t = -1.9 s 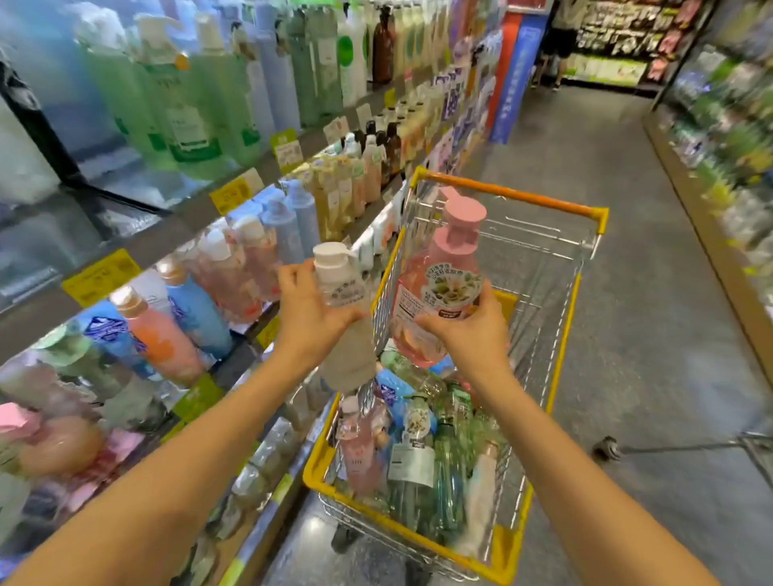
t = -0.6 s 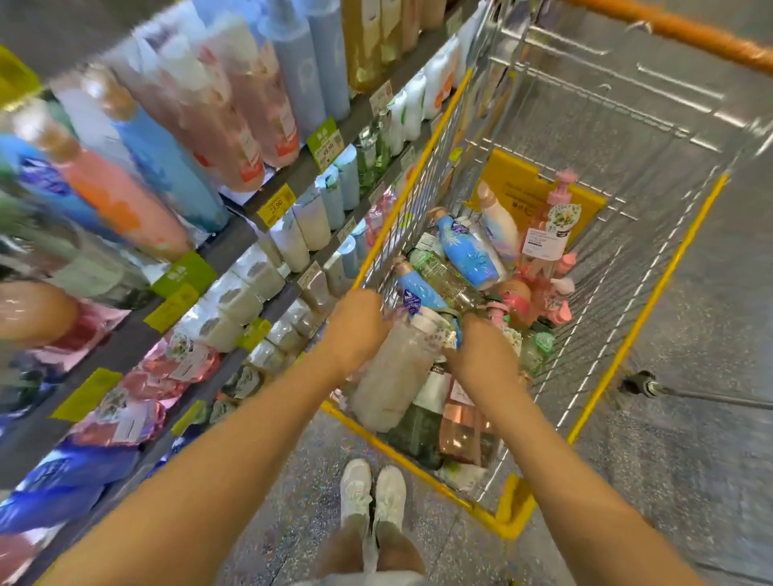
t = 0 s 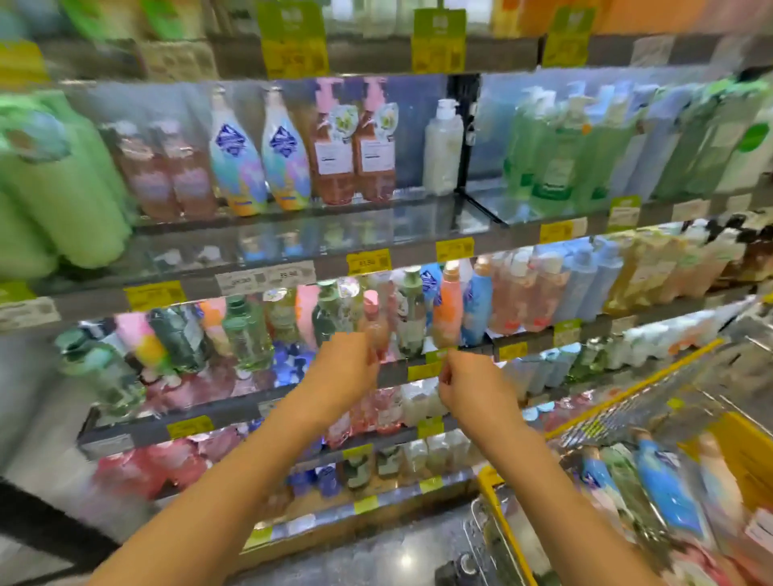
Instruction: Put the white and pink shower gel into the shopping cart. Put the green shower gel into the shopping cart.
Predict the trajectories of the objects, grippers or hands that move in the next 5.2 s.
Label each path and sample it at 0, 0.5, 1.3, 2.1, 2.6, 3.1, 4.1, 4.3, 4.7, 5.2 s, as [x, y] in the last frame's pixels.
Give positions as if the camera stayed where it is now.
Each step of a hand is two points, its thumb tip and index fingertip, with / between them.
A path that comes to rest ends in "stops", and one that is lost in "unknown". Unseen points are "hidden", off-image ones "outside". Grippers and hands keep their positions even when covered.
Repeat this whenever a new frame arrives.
square clear green bottle: [103, 377] [103, 377] [103, 377] [101, 368] [110, 375] [290, 375] [693, 426] [677, 444] [677, 472] [680, 474]
dark green pump bottle: [179, 336] [179, 336] [179, 336] [173, 334] [178, 354] [369, 390] outside [743, 472] [738, 503] [732, 489]
left hand: [367, 361]/[372, 369] [176, 444]/[186, 451] [123, 400]/[90, 394] [129, 378]/[80, 368] [140, 384]/[88, 365] [322, 416]/[277, 354] [706, 455]/[674, 403] [706, 459]/[663, 421] [721, 472]/[661, 457] [684, 452]/[684, 455]
right hand: [448, 375]/[443, 376] [276, 429]/[272, 431] [161, 379]/[167, 372] [149, 325]/[184, 305] [147, 369]/[184, 339] [338, 404]/[367, 355] [770, 451]/outside [722, 455]/[755, 453] [713, 477]/[738, 475] [737, 471]/[733, 467]

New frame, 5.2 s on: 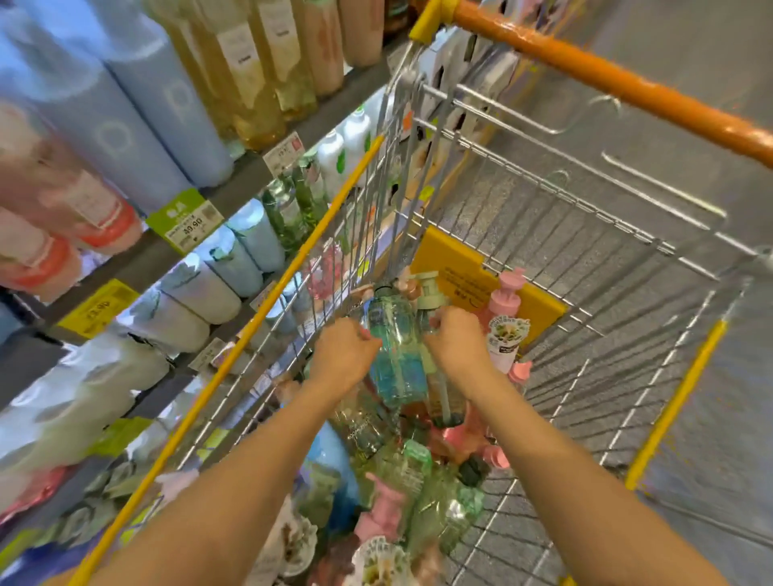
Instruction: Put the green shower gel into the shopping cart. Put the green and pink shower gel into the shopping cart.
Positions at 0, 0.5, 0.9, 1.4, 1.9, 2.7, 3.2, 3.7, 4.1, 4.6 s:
left hand: [373, 342]/[366, 356] outside unknown
right hand: [429, 331]/[428, 323] outside unknown

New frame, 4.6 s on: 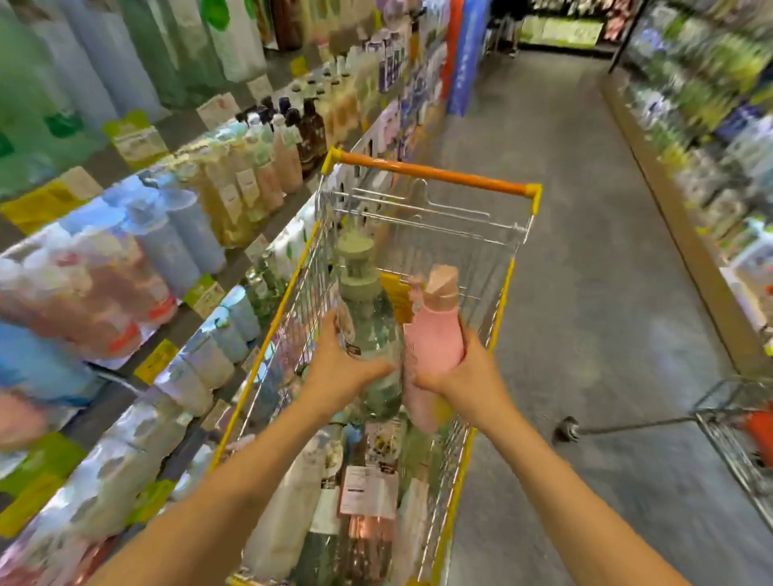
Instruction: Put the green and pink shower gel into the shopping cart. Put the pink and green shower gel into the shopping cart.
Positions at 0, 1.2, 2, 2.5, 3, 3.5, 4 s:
dark green pump bottle: [367, 332] [404, 374] [416, 364] stops
pink bottle with gold pump: [432, 350] [435, 393] [444, 391] stops
left hand: [393, 363]/[356, 309] [416, 386]/[377, 362] [186, 388]/[185, 396] unknown
right hand: [404, 378]/[437, 324] [416, 383]/[446, 377] [258, 371]/[255, 377] outside outside outside outside

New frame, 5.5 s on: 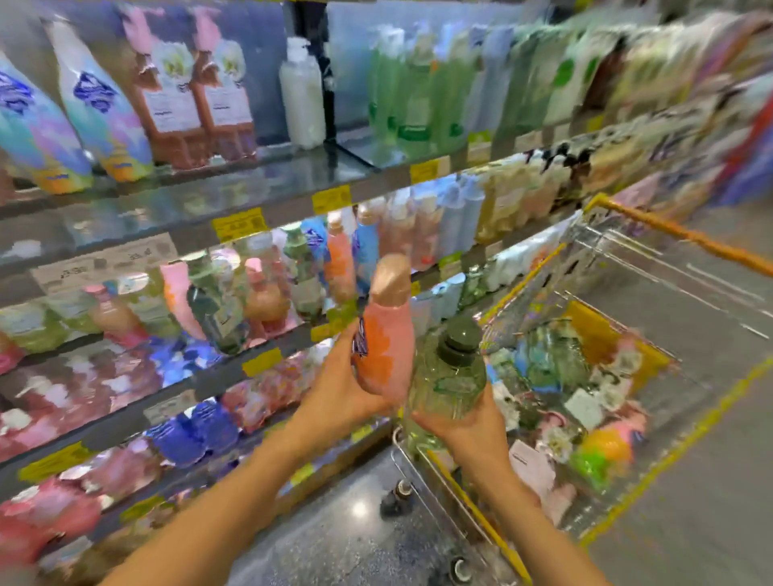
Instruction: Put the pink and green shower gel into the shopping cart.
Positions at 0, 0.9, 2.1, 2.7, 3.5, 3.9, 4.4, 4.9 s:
pink bottle with gold pump: [384, 338] [534, 322] [512, 348] stops
square clear green bottle: [447, 384] [581, 350] hidden hidden hidden hidden hidden hidden
pink bottle with gold pump: [181, 300] [181, 300] [181, 300] [181, 300] [181, 300] [181, 300] [184, 286] [179, 316]
dark green pump bottle: [217, 308] [217, 308] [217, 308] [217, 308] [217, 308] [217, 308] [220, 298] [252, 320]
left hand: [399, 392]/[379, 327] [538, 350]/[524, 320] [500, 327]/[495, 320] [234, 363]/[227, 372] [159, 350]/[146, 341] [196, 302]/[161, 281] [210, 309]/[173, 292] [206, 339]/[164, 307]
right hand: [409, 422]/[445, 372] [555, 352]/[587, 357] [539, 339]/[535, 340] [294, 351]/[292, 357] [199, 340]/[215, 326] [197, 331]/[237, 282] [204, 331]/[228, 295] [215, 357]/[248, 324]

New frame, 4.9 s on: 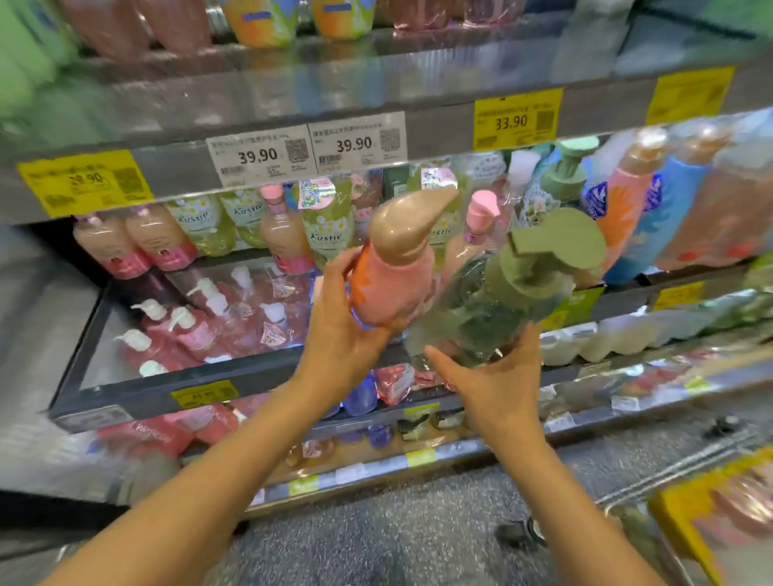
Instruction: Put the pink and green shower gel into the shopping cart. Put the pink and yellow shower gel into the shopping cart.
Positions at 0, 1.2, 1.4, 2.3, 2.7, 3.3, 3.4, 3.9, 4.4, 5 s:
pink bottle with gold pump: [393, 268] outside outside outside outside outside stops
dark green pump bottle: [495, 302] hidden outside outside outside outside stops
left hand: [414, 312]/[372, 248] outside outside outside outside outside outside [491, 353]/[476, 360] [281, 350]/[280, 376] [309, 258]/[267, 227]

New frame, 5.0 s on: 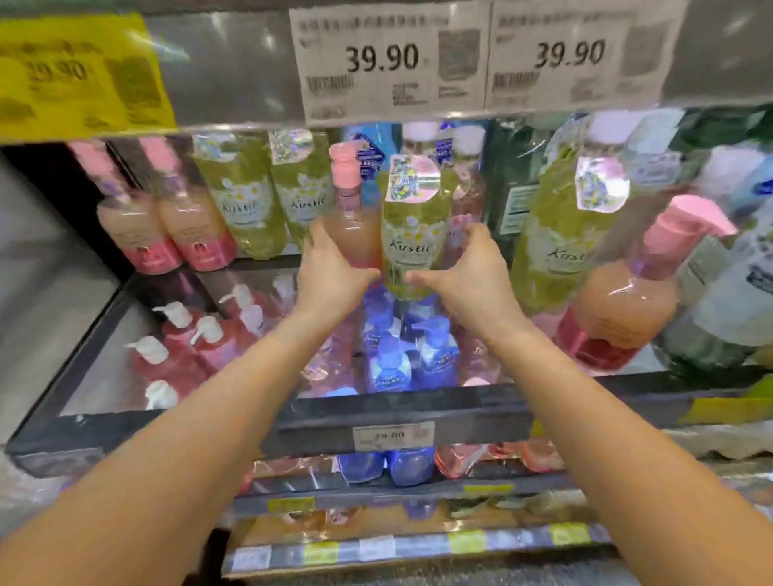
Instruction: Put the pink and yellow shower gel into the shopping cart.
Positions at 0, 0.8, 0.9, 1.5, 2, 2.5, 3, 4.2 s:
small peach bottle with pink pump: [351, 224] [369, 307] [398, 315] hidden hidden hidden outside hidden
yellow Kustie pump bottle: [415, 220] [512, 335] [605, 382] hidden hidden hidden hidden hidden
left hand: [379, 273]/[329, 227] [407, 338]/[347, 278] [432, 360]/[364, 284] unknown
right hand: [401, 276]/[451, 233] [444, 371]/[464, 327] [523, 407]/[497, 346] unknown

